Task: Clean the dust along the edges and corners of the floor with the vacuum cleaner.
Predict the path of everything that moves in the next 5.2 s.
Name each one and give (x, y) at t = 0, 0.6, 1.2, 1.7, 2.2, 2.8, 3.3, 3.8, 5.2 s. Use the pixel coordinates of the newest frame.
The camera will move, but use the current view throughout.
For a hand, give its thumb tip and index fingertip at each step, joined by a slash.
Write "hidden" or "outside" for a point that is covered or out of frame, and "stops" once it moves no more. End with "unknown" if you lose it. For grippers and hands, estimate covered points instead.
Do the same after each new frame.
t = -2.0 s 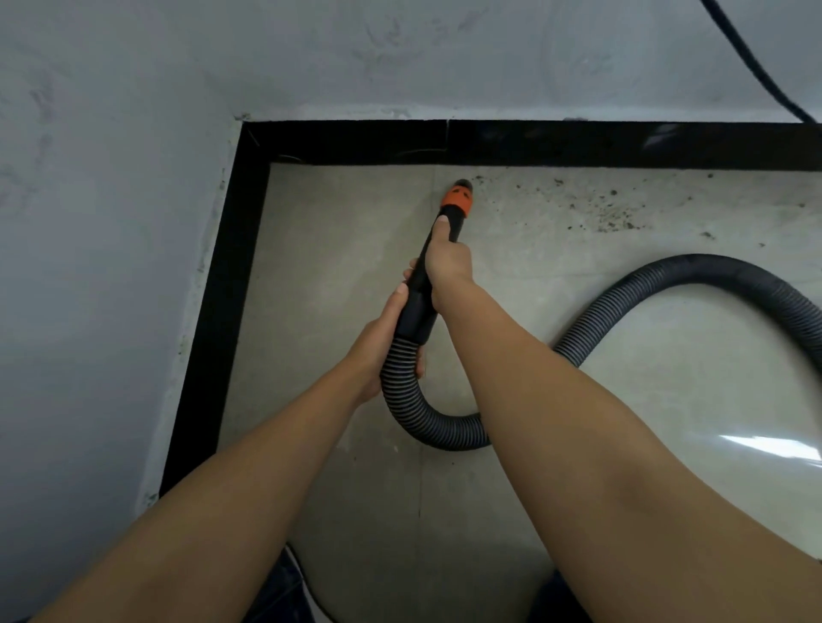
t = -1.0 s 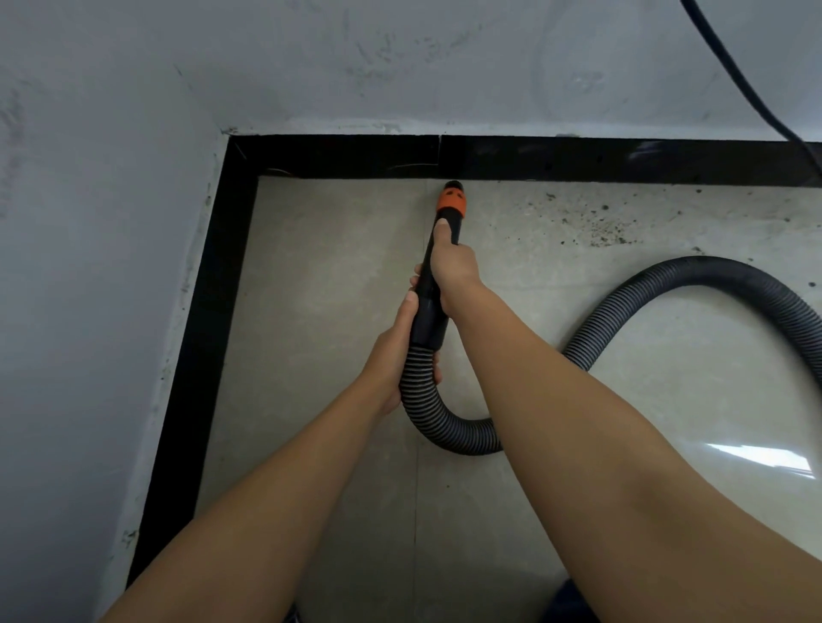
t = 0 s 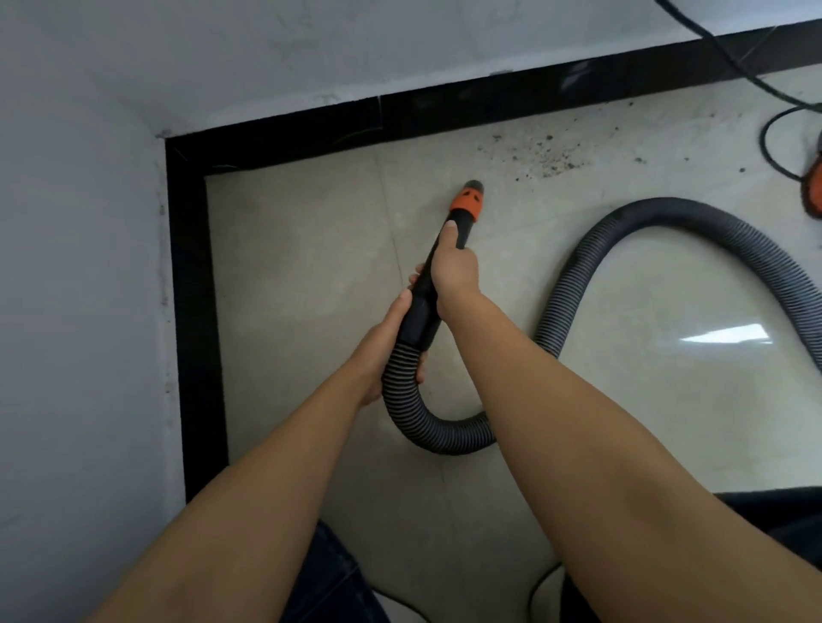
vacuum hose with black and orange nozzle: (420, 319) (432, 293) (494, 274) (523, 271) (531, 275) (557, 253) (552, 244) (577, 229) (563, 270)
left hand: (411, 290)/(438, 329) (430, 261)/(444, 313) (499, 241)/(499, 295) (523, 239)/(534, 288) (523, 249)/(538, 294) (556, 220)/(564, 272) (548, 217)/(560, 259) (578, 194)/(580, 245) (588, 232)/(586, 293)
right hand: (449, 225)/(429, 253) (478, 206)/(452, 235) (544, 193)/(516, 220) (548, 180)/(523, 212) (537, 183)/(513, 220) (575, 164)/(547, 197) (548, 152)/(529, 187) (589, 136)/(561, 171) (610, 192)/(571, 225)

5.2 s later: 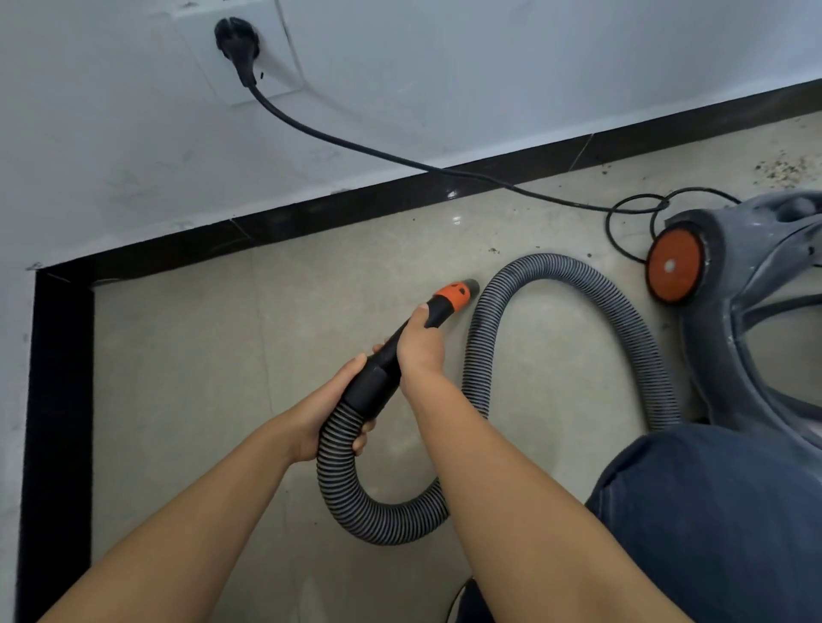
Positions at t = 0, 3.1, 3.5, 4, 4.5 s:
vacuum hose with black and orange nozzle: (372, 385) (543, 241) (781, 185) outside outside
gray and steel vacuum canister: (758, 315) outside outside hidden hidden
left hand: (373, 359)/(386, 410) (563, 212)/(518, 266) outside/(719, 218) outside outside

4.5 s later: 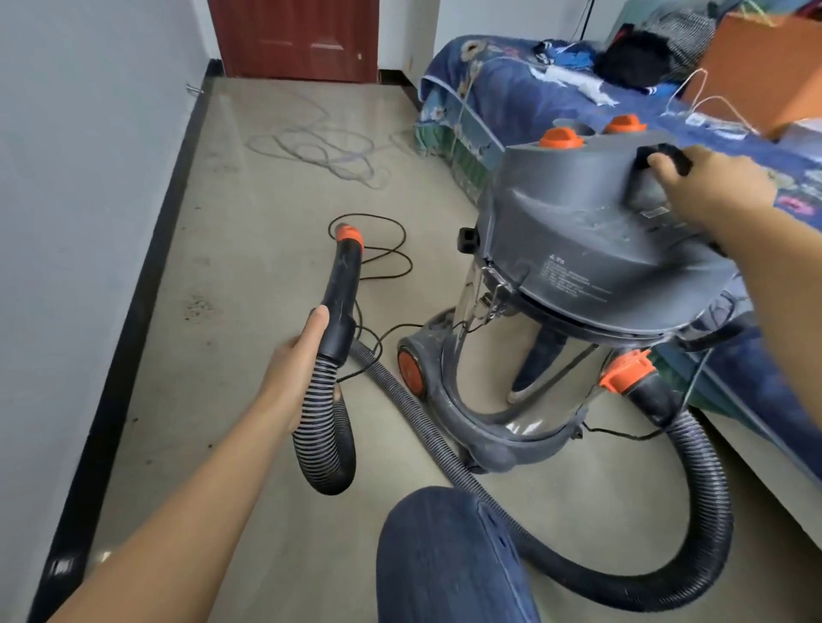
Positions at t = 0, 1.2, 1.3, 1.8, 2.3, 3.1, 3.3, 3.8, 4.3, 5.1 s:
vacuum hose with black and orange nozzle: (337, 334) (204, 390) (214, 397) outside (123, 474) (23, 407) (138, 428) (160, 520) outside outside
gray and steel vacuum canister: (565, 302) (184, 442) stops
black power cord: (372, 276) (218, 489) (227, 493) (183, 406) (253, 472) (311, 446) (306, 476) stops
left hand: (325, 305)/(340, 350) (185, 507)/(175, 501) (189, 544)/(190, 549) (109, 420)/(94, 424) (136, 534)/(116, 550) (55, 410)/(42, 386) (153, 436)/(146, 420) (181, 535)/(181, 540) outside outside
right hand: (654, 156)/(689, 171) (149, 355)/(163, 355) (159, 359)/(172, 359) (218, 599)/(229, 586) (107, 416)/(120, 420) (251, 435)/(256, 446) (118, 358)/(134, 385) (126, 476)/(147, 483) outside outside

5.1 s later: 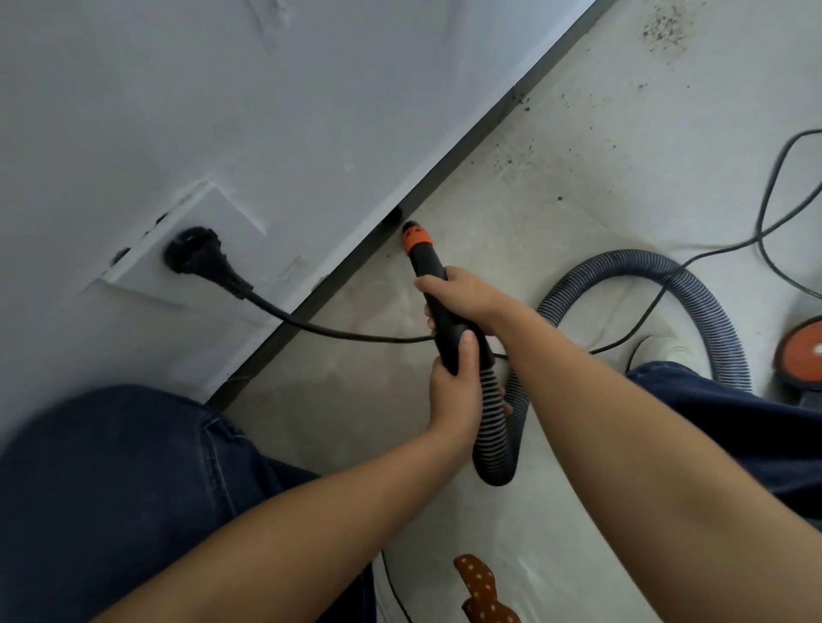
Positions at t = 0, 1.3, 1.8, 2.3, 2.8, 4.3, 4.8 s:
vacuum hose with black and orange nozzle: (456, 337) (484, 340) (530, 268) (443, 267) (462, 239) (486, 230) (483, 220)
left hand: (468, 332)/(479, 356) (483, 323)/(501, 371) (547, 244)/(537, 294) (447, 243)/(467, 286) (458, 216)/(487, 258) (496, 203)/(494, 255) (494, 196)/(497, 246)
right hand: (417, 284)/(424, 292) (472, 268)/(473, 283) (538, 204)/(533, 223) (430, 200)/(436, 216) (445, 179)/(460, 188) (502, 179)/(516, 196) (488, 165)/(497, 181)

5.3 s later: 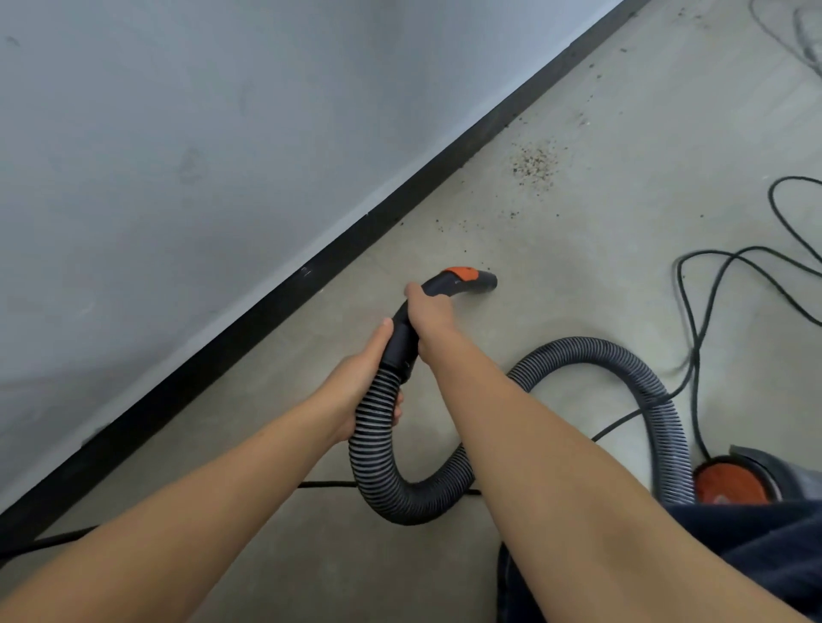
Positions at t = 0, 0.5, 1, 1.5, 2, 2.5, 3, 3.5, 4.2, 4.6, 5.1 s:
vacuum hose with black and orange nozzle: (401, 347) (368, 342) (353, 343) (424, 346) (404, 327) (396, 306) (452, 281) (437, 258) (402, 276) (453, 252) (498, 219)
left hand: (397, 323)/(409, 377) (362, 318)/(386, 366) (353, 320)/(361, 376) (437, 331)/(421, 357) (425, 318)/(413, 335) (416, 288)/(401, 312) (484, 260)/(468, 281) (464, 238)/(455, 256) (449, 235)/(402, 290) (485, 229)/(461, 259) (533, 189)/(512, 214)
right hand: (402, 290)/(417, 304) (359, 283)/(365, 295) (358, 287)/(367, 295) (444, 288)/(442, 301) (419, 275)/(421, 282) (395, 247)/(398, 257) (467, 233)/(472, 250) (456, 207)/(460, 232) (447, 245)/(453, 270) (483, 214)/(484, 237) (509, 177)/(505, 204)

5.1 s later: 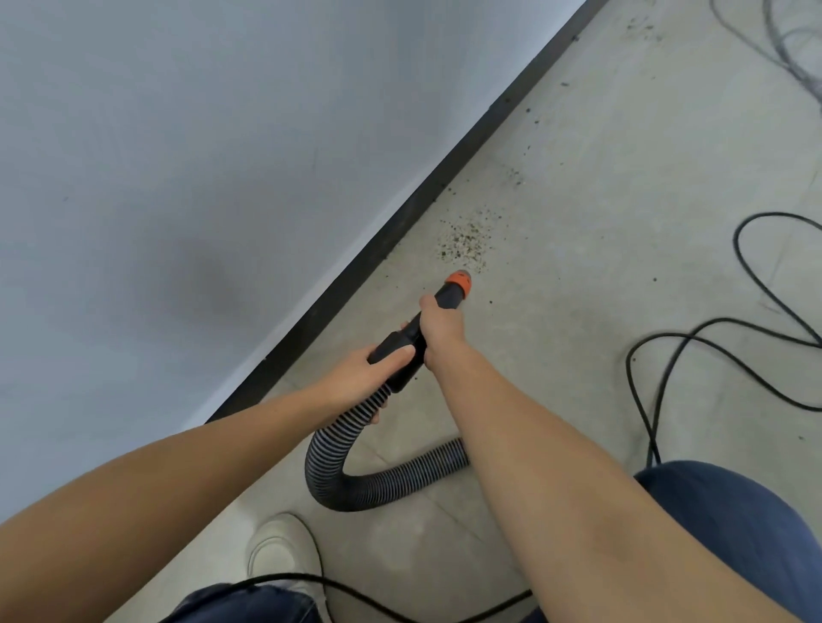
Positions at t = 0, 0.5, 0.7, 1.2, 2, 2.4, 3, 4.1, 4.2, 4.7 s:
vacuum hose with black and orange nozzle: (399, 355) (376, 373) (409, 361) (437, 313) (526, 269) (583, 198) (568, 227) (552, 241) (565, 223) (589, 235)
left hand: (415, 345)/(403, 363) (387, 365)/(378, 377) (421, 352)/(409, 368) (453, 306)/(435, 325) (547, 257)/(529, 275) (602, 179)/(593, 204) (584, 211)/(572, 228) (562, 217)/(562, 237) (574, 203)/(579, 221) (599, 219)/(597, 232)
right hand: (413, 298)/(423, 311) (378, 313)/(389, 321) (421, 315)/(425, 324) (443, 271)/(444, 290) (510, 230)/(515, 251) (553, 173)/(562, 189) (525, 206)/(535, 208) (502, 236)/(506, 242) (516, 221)/(526, 226) (538, 230)/(548, 232)

